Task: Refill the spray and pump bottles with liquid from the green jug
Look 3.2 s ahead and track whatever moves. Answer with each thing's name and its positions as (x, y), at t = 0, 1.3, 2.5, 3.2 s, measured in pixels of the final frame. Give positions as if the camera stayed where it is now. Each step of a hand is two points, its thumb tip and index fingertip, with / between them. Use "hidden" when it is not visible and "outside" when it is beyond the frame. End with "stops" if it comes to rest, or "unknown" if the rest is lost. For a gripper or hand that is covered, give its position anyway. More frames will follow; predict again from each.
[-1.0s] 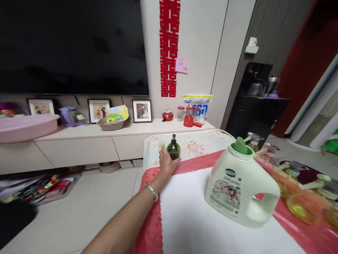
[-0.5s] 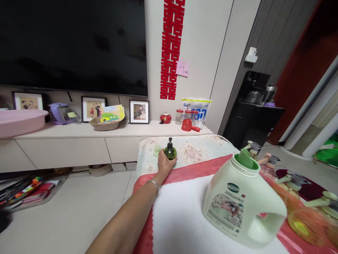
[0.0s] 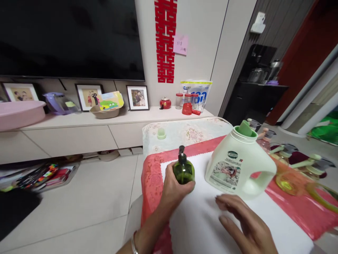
dark green round bottle: (184, 173) (189, 187) (193, 186) (192, 187)
black pump head with tube: (182, 155) (196, 168) (178, 163) (176, 164)
left hand: (192, 181)/(178, 164) (195, 195)/(182, 173) (198, 200)/(185, 174) (197, 198)/(184, 174)
right hand: (221, 224)/(217, 205) (192, 176)/(203, 150) (173, 164)/(175, 159) (265, 177)/(269, 155)

